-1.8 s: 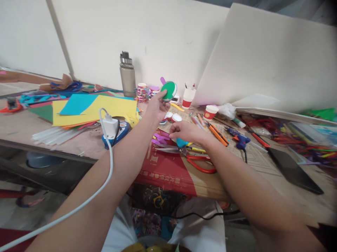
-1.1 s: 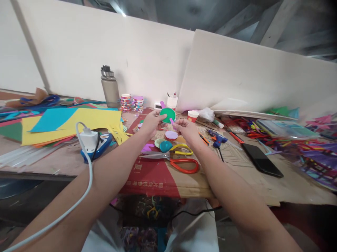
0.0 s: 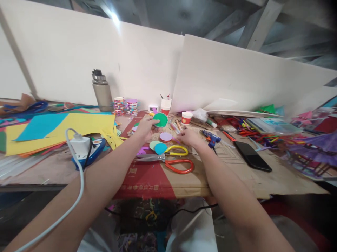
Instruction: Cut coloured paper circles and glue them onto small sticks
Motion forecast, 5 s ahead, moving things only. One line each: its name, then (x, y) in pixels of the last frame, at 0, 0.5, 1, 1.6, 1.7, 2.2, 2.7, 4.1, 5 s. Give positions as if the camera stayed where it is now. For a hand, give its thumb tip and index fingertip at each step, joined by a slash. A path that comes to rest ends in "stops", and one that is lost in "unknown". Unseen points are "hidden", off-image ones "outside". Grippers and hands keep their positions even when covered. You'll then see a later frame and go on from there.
small purple paper strip: (174, 139) (176, 141) (176, 141) (176, 141) (176, 141) (176, 141) (176, 141) (176, 141) (173, 129)
blue hot glue gun: (212, 138) (209, 134) (216, 135) (190, 114) (186, 119) (181, 125) (180, 126) (208, 132) (207, 136)
right hand: (177, 137)/(180, 141) (204, 134)/(209, 132) (212, 136)/(215, 135) (186, 124)/(189, 120) (183, 129)/(184, 124) (179, 134)/(178, 125) (178, 135)/(178, 128) (205, 132)/(208, 131) (172, 132)/(176, 135)

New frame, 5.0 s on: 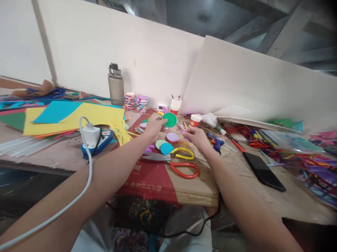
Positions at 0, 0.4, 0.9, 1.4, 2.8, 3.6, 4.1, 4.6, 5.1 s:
green paper circle with purple tab: (170, 120) (176, 124) (177, 124) (174, 123) (174, 124) (174, 125) (174, 125) (174, 125) (179, 128)
left hand: (169, 120)/(167, 120) (176, 124)/(173, 122) (180, 124)/(175, 122) (179, 126)/(173, 122) (181, 128)/(176, 124) (182, 129)/(177, 126) (182, 129)/(177, 126) (181, 132)/(177, 126) (179, 120)/(182, 125)
right hand: (180, 133)/(184, 137) (178, 129)/(186, 130) (178, 128)/(187, 129) (180, 126)/(184, 131) (178, 129)/(183, 136) (175, 132)/(181, 138) (176, 132)/(182, 138) (176, 133)/(181, 139) (181, 128)/(186, 129)

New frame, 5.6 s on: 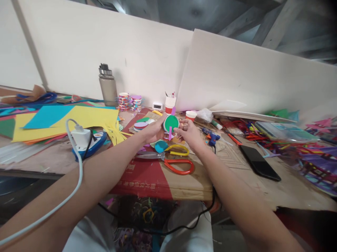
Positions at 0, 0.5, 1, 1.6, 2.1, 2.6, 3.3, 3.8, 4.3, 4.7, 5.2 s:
green paper circle with purple tab: (172, 124) (172, 130) (171, 131) (171, 134) (173, 129) (188, 130) (182, 140) stops
small paper cup with blue circle top: (170, 125) (170, 129) (169, 130) (169, 132) (167, 128) (165, 124) (164, 121) (164, 121) (165, 121) (162, 121) (161, 122)
small purple paper strip: (170, 133) (167, 138) (164, 139) (164, 140) (166, 134) (183, 137) (183, 144) stops
blue hot glue gun: (212, 137) (212, 137) (212, 137) (212, 137) (212, 137) (210, 133) (208, 129) (213, 133) (218, 136) (225, 112) (188, 117)
left hand: (168, 112)/(179, 123) (171, 116)/(177, 128) (175, 118)/(178, 129) (176, 120)/(179, 128) (170, 115)/(172, 125) (165, 110)/(168, 119) (160, 108)/(168, 116) (161, 108)/(165, 117) (163, 109)/(167, 118) (158, 109)/(164, 119) (153, 108)/(166, 118)
right hand: (172, 128)/(180, 122) (175, 128)/(178, 124) (175, 128)/(179, 125) (175, 129)/(177, 128) (178, 127)/(182, 126) (189, 125)/(193, 124) (198, 129)/(202, 127) unknown

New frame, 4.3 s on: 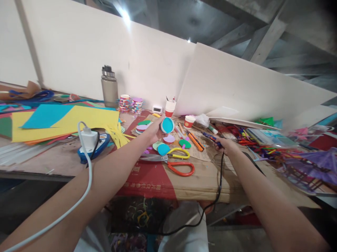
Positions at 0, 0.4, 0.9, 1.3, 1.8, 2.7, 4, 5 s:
blue hot glue gun: (215, 141) (222, 119) (190, 122) (186, 126) stops
left hand: (166, 113)/(170, 122) (162, 113)/(167, 122) (157, 112)/(168, 122) (160, 112)/(170, 123) (160, 112)/(171, 122) (158, 110)/(170, 123) (160, 113)/(171, 127) (155, 111)/(169, 122)
right hand: (213, 141)/(216, 138) (213, 124)/(217, 125) (186, 131)/(187, 125) (183, 135)/(183, 124) (182, 134)/(181, 126) (183, 135)/(181, 127) stops

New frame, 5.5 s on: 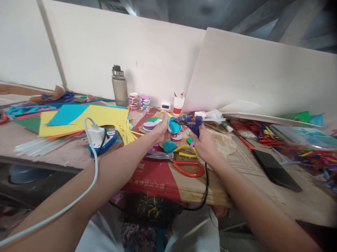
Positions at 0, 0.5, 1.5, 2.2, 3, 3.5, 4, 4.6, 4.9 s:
blue hot glue gun: (193, 122) (191, 124) (191, 125) (197, 122) (196, 122) (197, 123) (202, 125) (223, 137) (225, 139)
left hand: (165, 109)/(182, 122) (162, 107)/(177, 120) (162, 108)/(178, 120) (161, 106)/(177, 119) (164, 107)/(179, 120) (166, 107)/(179, 121) (168, 108)/(176, 120) stops
right hand: (190, 130)/(189, 123) (189, 133)/(188, 128) (189, 134)/(187, 126) (194, 130)/(194, 124) (192, 131)/(192, 124) (193, 131)/(193, 129) (200, 134)/(200, 128) (223, 136)/(227, 137) (192, 142)/(199, 145)

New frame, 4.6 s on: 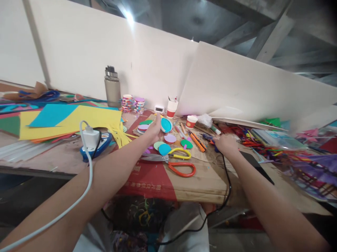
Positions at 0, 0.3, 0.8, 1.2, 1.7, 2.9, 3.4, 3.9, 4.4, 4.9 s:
green paper circle with purple tab: (186, 144) (186, 144) (183, 143) (178, 123) (176, 130) (178, 130) stops
small paper cup with blue circle top: (166, 125) (167, 126) (167, 126) (168, 126) (170, 130) (173, 129) stops
small purple paper strip: (185, 147) (185, 147) (183, 147) (176, 131) (174, 138) stops
left hand: (159, 110)/(170, 121) (161, 110)/(170, 124) (160, 110)/(170, 122) (163, 111)/(171, 123) (169, 115)/(177, 126) (183, 131)/(180, 130) (182, 132)/(179, 131) (179, 129)/(176, 131) stops
right hand: (212, 139)/(216, 140) (185, 145)/(191, 147) (186, 142)/(192, 142) (183, 122)/(186, 122) (177, 126)/(180, 127) (177, 128)/(180, 127) (179, 128)/(182, 129) (178, 128)/(180, 130) stops

